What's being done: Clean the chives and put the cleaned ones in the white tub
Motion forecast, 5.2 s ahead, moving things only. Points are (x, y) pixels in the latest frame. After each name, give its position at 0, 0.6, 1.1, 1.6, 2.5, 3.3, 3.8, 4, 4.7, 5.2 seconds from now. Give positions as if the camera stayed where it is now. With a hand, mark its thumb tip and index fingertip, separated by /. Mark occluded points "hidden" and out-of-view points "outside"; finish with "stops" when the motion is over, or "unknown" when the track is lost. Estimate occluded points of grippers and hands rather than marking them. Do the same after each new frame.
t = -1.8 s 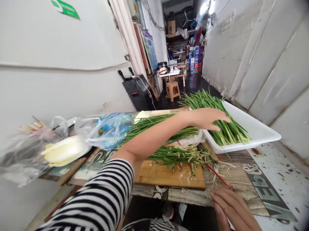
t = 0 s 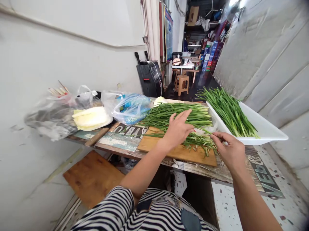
bunch of chives: (183, 127) (180, 137) (173, 132) (174, 132) (166, 129) (179, 129) (178, 130) (178, 130) (176, 130) (141, 94)
left hand: (194, 131)/(193, 128) (193, 138)/(190, 141) (186, 130)/(186, 132) (188, 131)/(188, 133) (177, 124)/(179, 125) (196, 130)/(197, 127) (193, 128)/(192, 128) (191, 128)/(193, 128) (187, 128)/(192, 128) (143, 92)/(146, 83)
right hand: (211, 135)/(210, 136) (203, 143)/(202, 147) (202, 136)/(198, 129) (199, 128)/(197, 129) (207, 123)/(207, 123) (200, 129)/(202, 130) (200, 129)/(200, 131) (201, 126)/(201, 129) (199, 124)/(198, 127) (208, 121)/(209, 124)

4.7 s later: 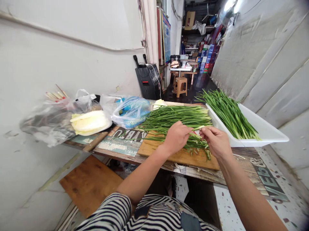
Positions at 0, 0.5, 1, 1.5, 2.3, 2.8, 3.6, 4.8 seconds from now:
bunch of chives: (178, 133) (143, 99) (155, 118) (180, 133) (167, 127) (165, 126) (173, 127) (177, 134)
left hand: (189, 131)/(194, 131) (145, 97)/(148, 88) (165, 111)/(173, 106) (198, 130)/(200, 130) (188, 123)/(183, 126) (184, 121)/(182, 125) (196, 121)/(193, 127) (195, 133)/(198, 133)
right hand: (201, 128)/(200, 130) (209, 124)/(210, 126) unknown

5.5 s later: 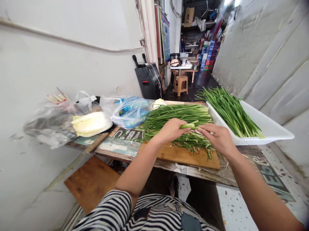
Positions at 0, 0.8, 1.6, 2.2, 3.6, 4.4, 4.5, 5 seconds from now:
bunch of chives: (171, 130) (167, 130) (168, 131) (161, 128) (174, 132) (168, 129) (170, 129) (164, 128)
left hand: (191, 129)/(186, 134) (187, 127)/(185, 131) (186, 132)/(182, 136) (179, 123)/(173, 129) (195, 131)/(187, 136) (185, 126)/(181, 132) (186, 127)/(182, 133) (181, 126)/(176, 132)
right hand: (198, 129)/(195, 130) (197, 129)/(194, 126) (195, 134)/(193, 136) (207, 117)/(206, 120) (203, 128)/(205, 132) (200, 127)/(200, 120) (197, 128)/(196, 123) (204, 117)/(206, 124)

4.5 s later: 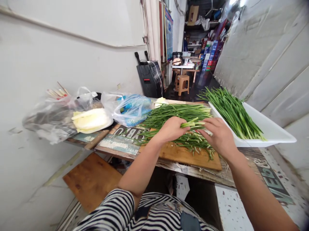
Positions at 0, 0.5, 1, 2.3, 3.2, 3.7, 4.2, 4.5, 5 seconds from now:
bunch of chives: (172, 129) (167, 128) (161, 122) (145, 116) (176, 132) (182, 135) (183, 132) (178, 129) (178, 130)
left hand: (189, 128)/(185, 133) (184, 126)/(179, 132) (176, 116)/(179, 114) (152, 114)/(158, 106) (190, 129)/(196, 125) (203, 136)/(203, 136) (208, 134)/(206, 133) (200, 129)/(198, 129) (200, 129)/(197, 128)
right hand: (200, 129)/(199, 124) (207, 118)/(209, 125) (204, 125)/(203, 126) unknown

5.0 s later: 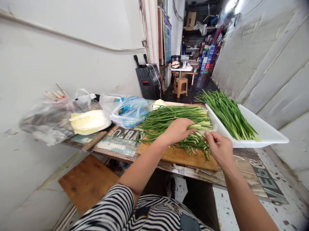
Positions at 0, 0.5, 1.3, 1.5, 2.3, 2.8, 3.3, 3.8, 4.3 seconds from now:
bunch of chives: (175, 131) (166, 119) (188, 31) (242, 89) (233, 119) (233, 119) hidden hidden hidden
left hand: (196, 130)/(194, 129) (186, 109)/(186, 111) (231, 4)/(237, 5) (276, 101)/(273, 106) (228, 128)/(244, 123) (170, 132)/(171, 132) (165, 143)/(170, 136) (160, 140)/(164, 131) (163, 133)/(166, 130)
right hand: (205, 134)/(202, 139) (203, 133)/(203, 139) (209, 145)/(208, 134) (219, 158)/(217, 147) (217, 158)/(211, 154) (201, 129)/(202, 133) (185, 146)/(187, 150) (189, 118)/(188, 119) (199, 115)/(199, 116)

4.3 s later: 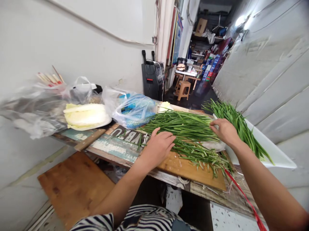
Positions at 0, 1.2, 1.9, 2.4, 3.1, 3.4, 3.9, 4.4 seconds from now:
bunch of chives: hidden (165, 137) (163, 147) (159, 142) (166, 148) (167, 148) (179, 153) (180, 153)
loose pile of chives: (181, 125) (183, 125) (183, 129) (194, 132) stops
left hand: (174, 143)/(177, 139) (181, 139)/(182, 138) (178, 149)/(178, 148) (174, 142)/(175, 139) (180, 151)/(184, 150) (180, 149)/(185, 145) (197, 157)/(198, 155) (192, 157)/(198, 157)
right hand: (210, 127)/(209, 127) (201, 126)/(197, 113) (195, 140)/(196, 130) (207, 136)/(205, 136) (216, 149)/(212, 148) (210, 137)/(208, 139) (206, 162)/(202, 158) (217, 151)/(212, 151)

